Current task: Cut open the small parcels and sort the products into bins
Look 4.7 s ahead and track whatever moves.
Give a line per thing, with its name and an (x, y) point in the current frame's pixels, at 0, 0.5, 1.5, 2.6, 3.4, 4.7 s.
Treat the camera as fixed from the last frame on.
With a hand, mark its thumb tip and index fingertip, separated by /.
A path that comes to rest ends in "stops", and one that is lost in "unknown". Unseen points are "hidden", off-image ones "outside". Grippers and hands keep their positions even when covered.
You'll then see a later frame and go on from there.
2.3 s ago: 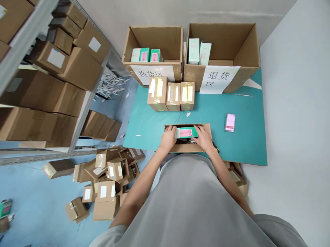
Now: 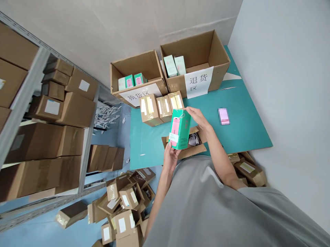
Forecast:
left hand: (171, 141)/(172, 140) (179, 144)/(173, 138) (172, 142)/(173, 139) (171, 142)/(174, 140) (171, 141)/(177, 141) (175, 143)/(174, 141)
right hand: (185, 108)/(181, 113) (186, 110)/(187, 112) (182, 113)/(182, 111) (184, 116)/(185, 113) (182, 116)/(181, 112) (181, 119)/(180, 115)

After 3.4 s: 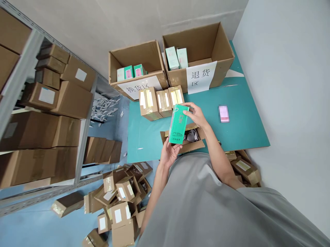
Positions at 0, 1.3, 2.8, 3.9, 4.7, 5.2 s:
green and pink product box: (178, 124) (177, 126) (178, 125) (174, 131) (179, 103) (197, 40)
left hand: (169, 136)/(176, 137) (173, 138)/(172, 136) (176, 136)/(175, 134) (165, 120)/(163, 118) (173, 111)/(170, 114) (192, 57)/(191, 57)
right hand: (182, 111)/(181, 107) (181, 114)/(180, 110) (175, 135)/(171, 131) (186, 129)/(185, 133) (180, 104)/(184, 95) (196, 49)/(198, 43)

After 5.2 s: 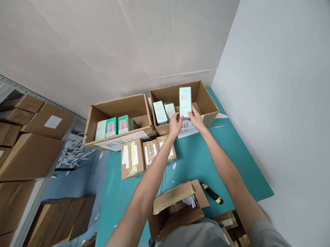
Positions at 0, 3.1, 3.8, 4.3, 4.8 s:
green and pink product box: (186, 102) hidden hidden (191, 117) hidden
small taped cardboard parcel: (166, 148) (166, 148) (166, 148) (168, 149) (174, 150)
right hand: (187, 111)/(187, 103) outside (165, 211)/(165, 204) (162, 162)/(170, 150) (173, 163)/(179, 151)

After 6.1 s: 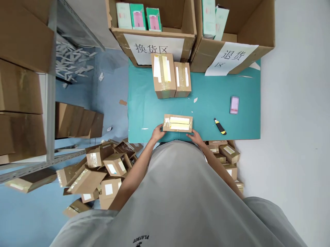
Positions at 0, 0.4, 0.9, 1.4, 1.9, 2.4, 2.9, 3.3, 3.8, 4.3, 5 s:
left hand: (168, 130)/(167, 124) (162, 124)/(163, 125) (162, 136)/(163, 132) (161, 129)/(162, 126) (160, 132)/(161, 127) (164, 135)/(164, 127) (164, 126)/(163, 125) (162, 133)/(162, 132) (163, 124)/(162, 123) (160, 124)/(161, 125) (165, 129)/(164, 128)
right hand: (184, 133)/(186, 127) (188, 124)/(186, 125) (188, 134)/(186, 131) (189, 126)/(188, 124) (190, 127)/(189, 125) (186, 133)/(185, 129) (186, 125)/(185, 124) (188, 130)/(187, 129) (188, 124)/(188, 122) (189, 125)/(187, 125) (189, 126)/(188, 123)

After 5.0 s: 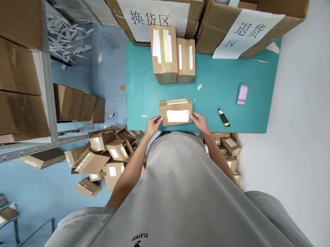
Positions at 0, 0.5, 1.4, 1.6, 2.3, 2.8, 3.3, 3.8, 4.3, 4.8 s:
small taped cardboard parcel: (176, 113) (175, 114) (176, 113) (176, 110) (175, 116) (186, 115) (190, 115) (173, 114) (159, 114) (153, 115)
left hand: (164, 117)/(163, 116) (160, 118)/(161, 118) (160, 114)/(161, 115) (161, 118)/(161, 113) (161, 116)/(161, 114) (187, 126)/(188, 120) (191, 129)/(193, 122) (162, 119)/(162, 114) (146, 114)/(148, 116) (147, 115)/(148, 116)
right hand: (190, 116)/(189, 112) (189, 117)/(187, 117) (190, 114)/(189, 113) (191, 116)/(188, 112) (187, 115)/(186, 116) (198, 114)/(196, 116) unknown

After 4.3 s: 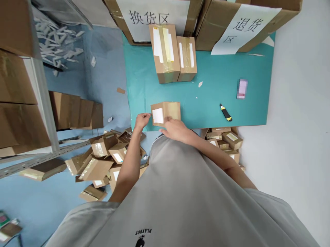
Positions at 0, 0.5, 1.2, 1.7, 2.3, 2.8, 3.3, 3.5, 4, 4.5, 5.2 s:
small taped cardboard parcel: (166, 113) (160, 114) (179, 114) (182, 107) (181, 111) (181, 111) (181, 111) (181, 111) (181, 111) (182, 111) (178, 114)
narrow taped cardboard parcel: (187, 58) (187, 58) (187, 58) (187, 58) (187, 58) (186, 59) (207, 62) (209, 59) stops
larger taped cardboard parcel: (165, 52) (165, 52) (165, 52) (165, 52) (165, 52) (165, 56) (187, 56) stops
black and yellow utility knife: (226, 113) (226, 113) (226, 113) (226, 113) (226, 113) (226, 113) (226, 113) (226, 113) (225, 112) (208, 113) (172, 115)
left hand: (151, 115)/(153, 116) (152, 116)/(152, 117) (167, 111)/(164, 108) (166, 111)/(162, 108) (159, 96)/(156, 94) (161, 73)/(155, 66) (183, 74)/(177, 67) (183, 77)/(176, 70) (163, 102)/(162, 103) (171, 112)/(166, 102) (171, 119)/(170, 109)
right hand: (159, 130)/(162, 122) (155, 132)/(153, 123) (193, 108)/(192, 112) (196, 110)/(194, 109) (192, 99)/(193, 95) (186, 70)/(190, 67) (205, 76)/(210, 72) (212, 88)/(216, 83) (221, 115)/(223, 112) unknown

